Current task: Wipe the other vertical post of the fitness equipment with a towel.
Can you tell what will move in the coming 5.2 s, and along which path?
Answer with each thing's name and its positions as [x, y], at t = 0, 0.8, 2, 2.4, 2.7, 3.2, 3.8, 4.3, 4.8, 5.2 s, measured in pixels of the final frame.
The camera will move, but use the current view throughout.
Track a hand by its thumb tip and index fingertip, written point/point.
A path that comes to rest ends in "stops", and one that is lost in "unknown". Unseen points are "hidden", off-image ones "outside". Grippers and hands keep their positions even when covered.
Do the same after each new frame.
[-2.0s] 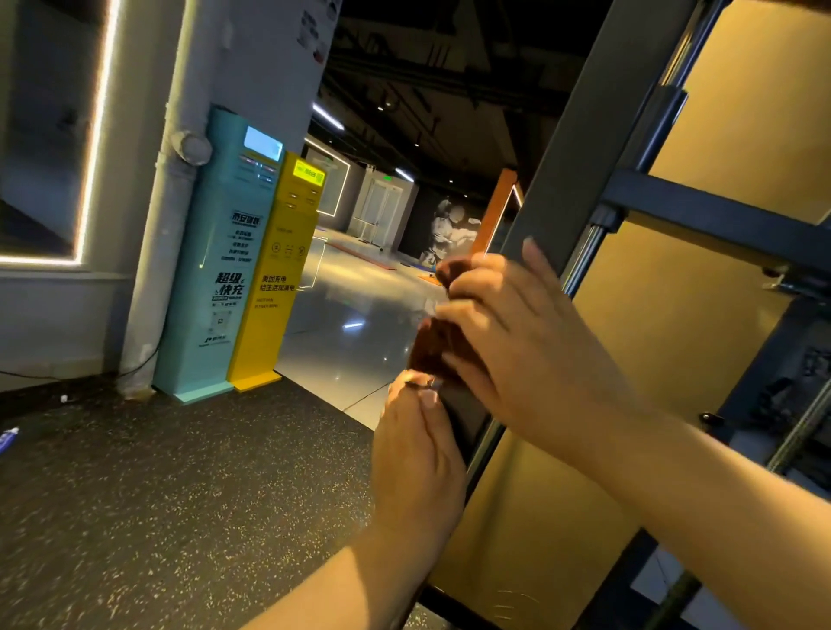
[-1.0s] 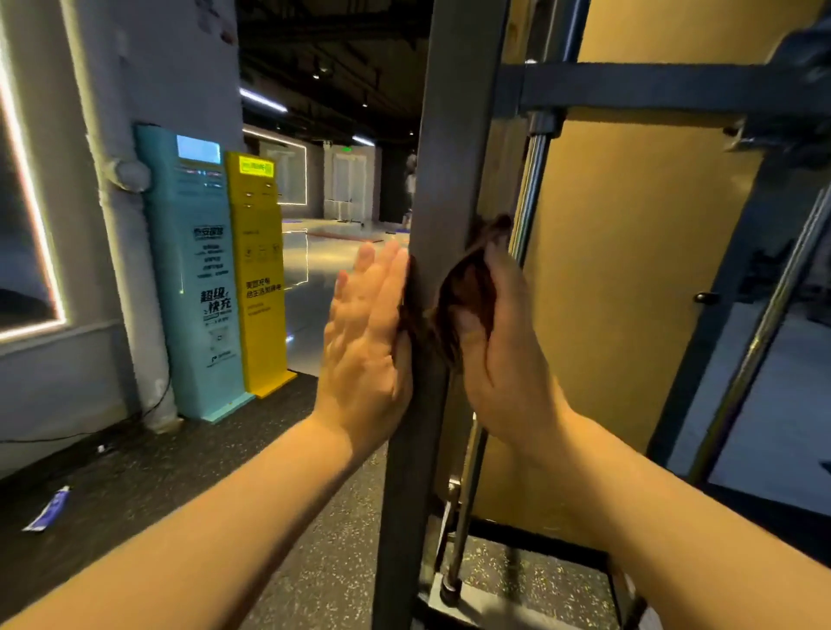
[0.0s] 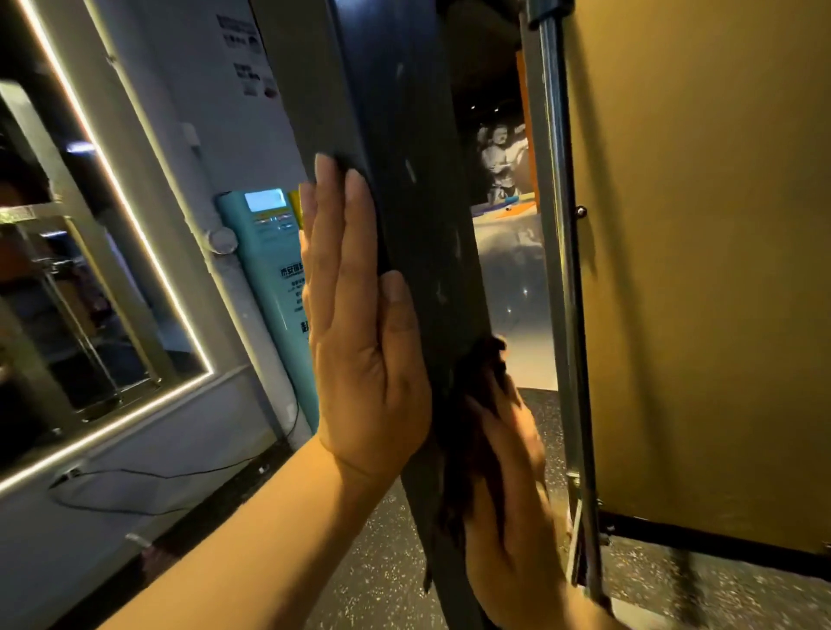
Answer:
dark brown towel: [470, 435] [456, 398] [483, 390] [478, 384] [473, 380] [466, 372] [467, 388] [460, 336] [464, 286] [474, 353]
left hand: [382, 274]/[345, 204] [393, 297]/[357, 216] [424, 329]/[363, 246] unknown
right hand: [477, 447]/[475, 381] [443, 411]/[451, 347] [451, 396]/[471, 328] unknown

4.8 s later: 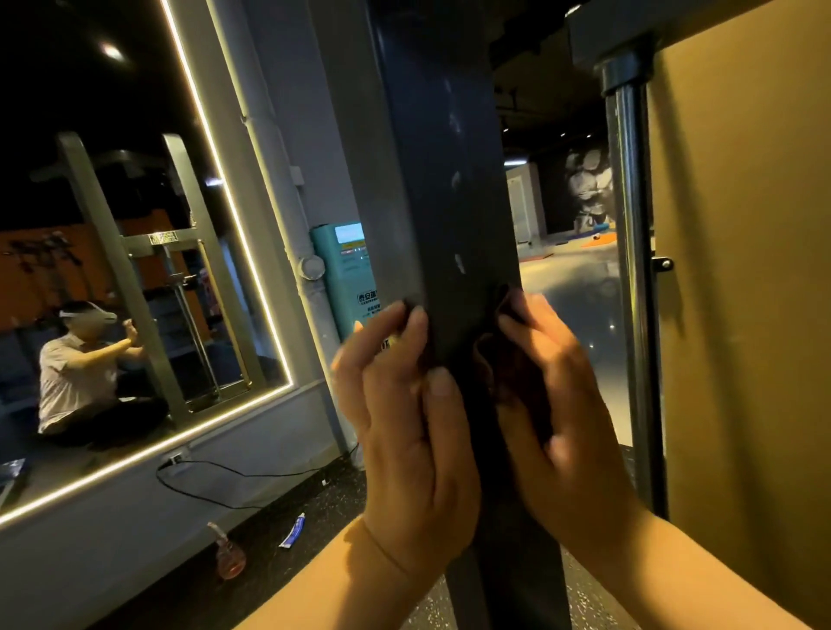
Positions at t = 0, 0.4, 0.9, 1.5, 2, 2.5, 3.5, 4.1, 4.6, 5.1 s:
dark brown towel: [509, 364] [515, 432] [542, 406] [525, 457] [508, 415] [493, 355] [481, 269] [477, 339] [467, 256] [481, 235]
left hand: [430, 369]/[413, 310] [438, 328]/[390, 249] [440, 348]/[394, 278] [457, 411]/[418, 339] [438, 322]/[388, 250] [435, 324]/[395, 246] [404, 284]/[379, 195] [404, 206]/[377, 96] [390, 141]/[366, 27] [381, 51]/outside
right hand: [496, 378]/[499, 315] [496, 434]/[503, 369] [529, 417]/[532, 361] [517, 452]/[526, 389] [488, 425]/[497, 353] [484, 376]/[483, 305] [474, 277]/[481, 207] [472, 363]/[467, 274] [451, 281]/[450, 188] [474, 256]/[465, 174]

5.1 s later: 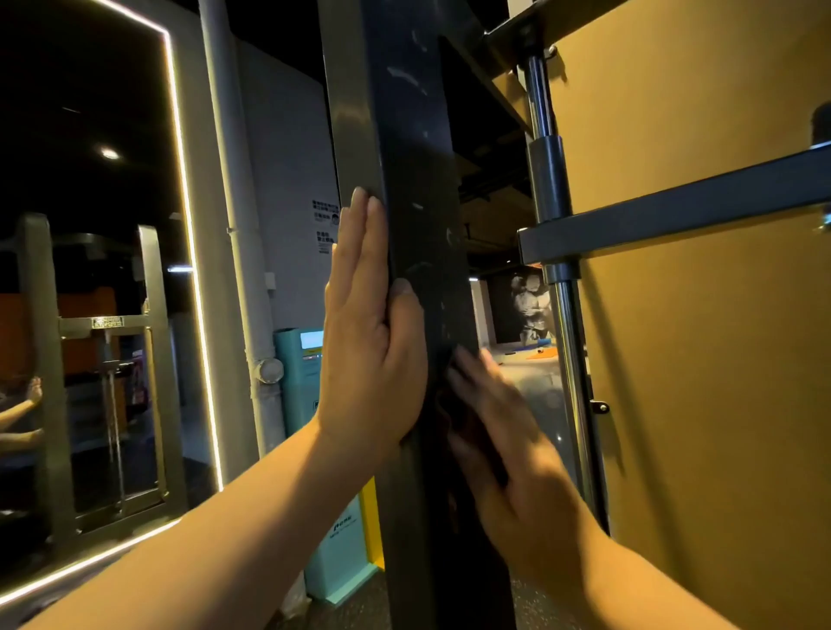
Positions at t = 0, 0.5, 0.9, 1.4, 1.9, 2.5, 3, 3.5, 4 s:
dark brown towel: [462, 416] [446, 356] [446, 346] [445, 291] [423, 226] [422, 253] [444, 326] [457, 323] [455, 261]
left hand: [398, 284]/[370, 205] [395, 287]/[371, 212] [391, 291]/[373, 221] [389, 298]/[375, 228] [391, 288]/[373, 219] [396, 298]/[376, 223] [391, 296]/[376, 221] [390, 298]/[373, 222] [394, 304]/[374, 229]
right hand: [457, 433]/[451, 365] [436, 367]/[440, 301] [439, 364]/[434, 299] [439, 297]/[441, 238] [419, 231]/[426, 173] [421, 275]/[424, 217] [437, 336]/[432, 277] [451, 332]/[452, 271] [447, 265]/[451, 209]

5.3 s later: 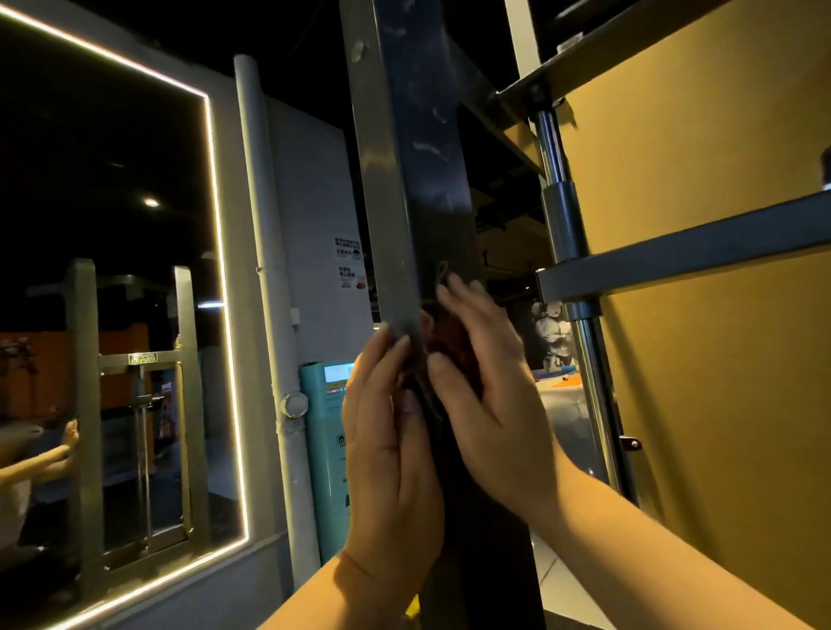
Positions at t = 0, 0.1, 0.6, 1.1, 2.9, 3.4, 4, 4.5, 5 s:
dark brown towel: [447, 340] [451, 408] [448, 349] [456, 370] hidden [432, 167] [453, 182] [456, 147] [438, 127]
left hand: [407, 397]/[403, 339] [407, 346]/[400, 286] [407, 310]/[401, 248] [410, 308]/[399, 249] unknown
right hand: [437, 357]/[440, 293] [448, 428]/[437, 357] [441, 365]/[438, 300] [447, 389]/[441, 321] unknown

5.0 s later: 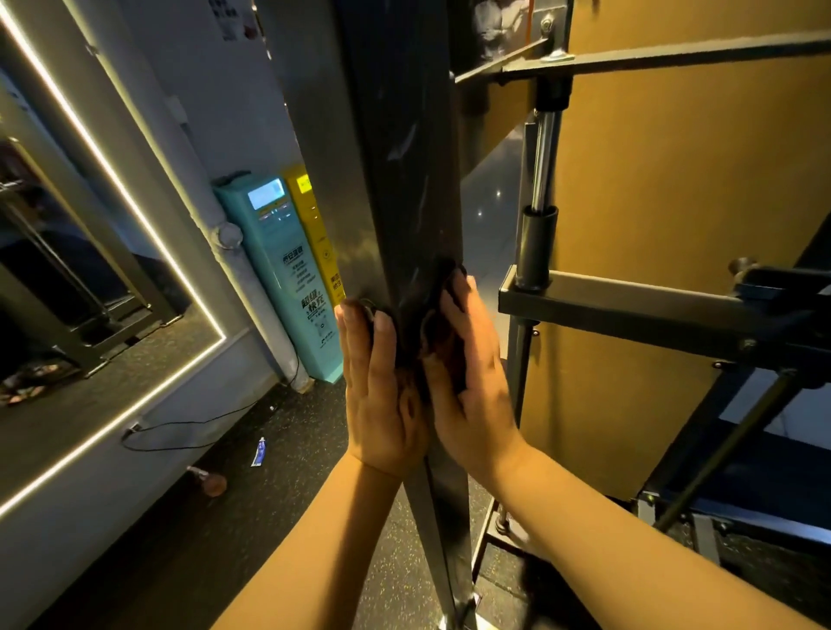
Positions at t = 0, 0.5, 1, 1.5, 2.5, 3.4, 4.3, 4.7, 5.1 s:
dark brown towel: [444, 335] [453, 345] [459, 324] [434, 351] [437, 353] [435, 354] [441, 390] [439, 388] [440, 378]
left hand: [407, 357]/[375, 308] [399, 362]/[371, 312] [400, 364]/[372, 312] [411, 365]/[375, 317] [408, 366]/[379, 323] [412, 372]/[379, 325] [412, 372]/[375, 324] [414, 371]/[382, 321] [415, 352]/[374, 303]
right hand: [433, 345]/[450, 289] [426, 357]/[459, 302] [451, 327]/[454, 282] [419, 368]/[429, 310] [423, 376]/[433, 318] [416, 388]/[436, 318] [426, 416]/[439, 352] [426, 412]/[438, 355] [421, 406]/[437, 347]

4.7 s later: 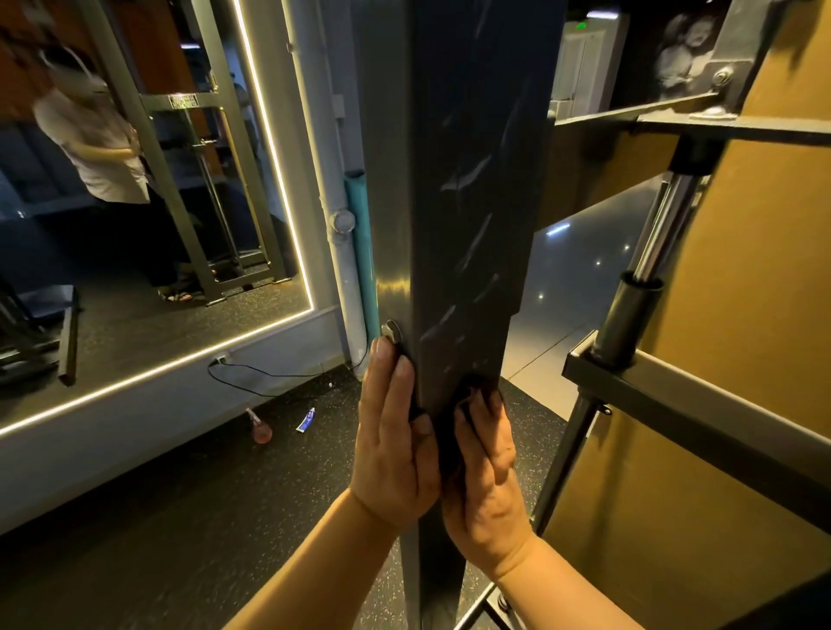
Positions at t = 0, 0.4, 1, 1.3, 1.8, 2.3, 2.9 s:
dark brown towel: [453, 435] [458, 425] [454, 421] [455, 397] [460, 425] [465, 423] [443, 381]
left hand: [425, 409]/[404, 348] [432, 390]/[399, 328] [439, 406]/[406, 327] [434, 402]/[405, 328] [434, 400]/[403, 328] [440, 405]/[404, 329] [429, 405]/[403, 331]
right hand: [434, 453]/[461, 400] [430, 445]/[463, 392] [432, 444]/[454, 383] [426, 435]/[451, 381] [438, 446]/[466, 393] [444, 440]/[477, 380] [425, 405]/[451, 345]

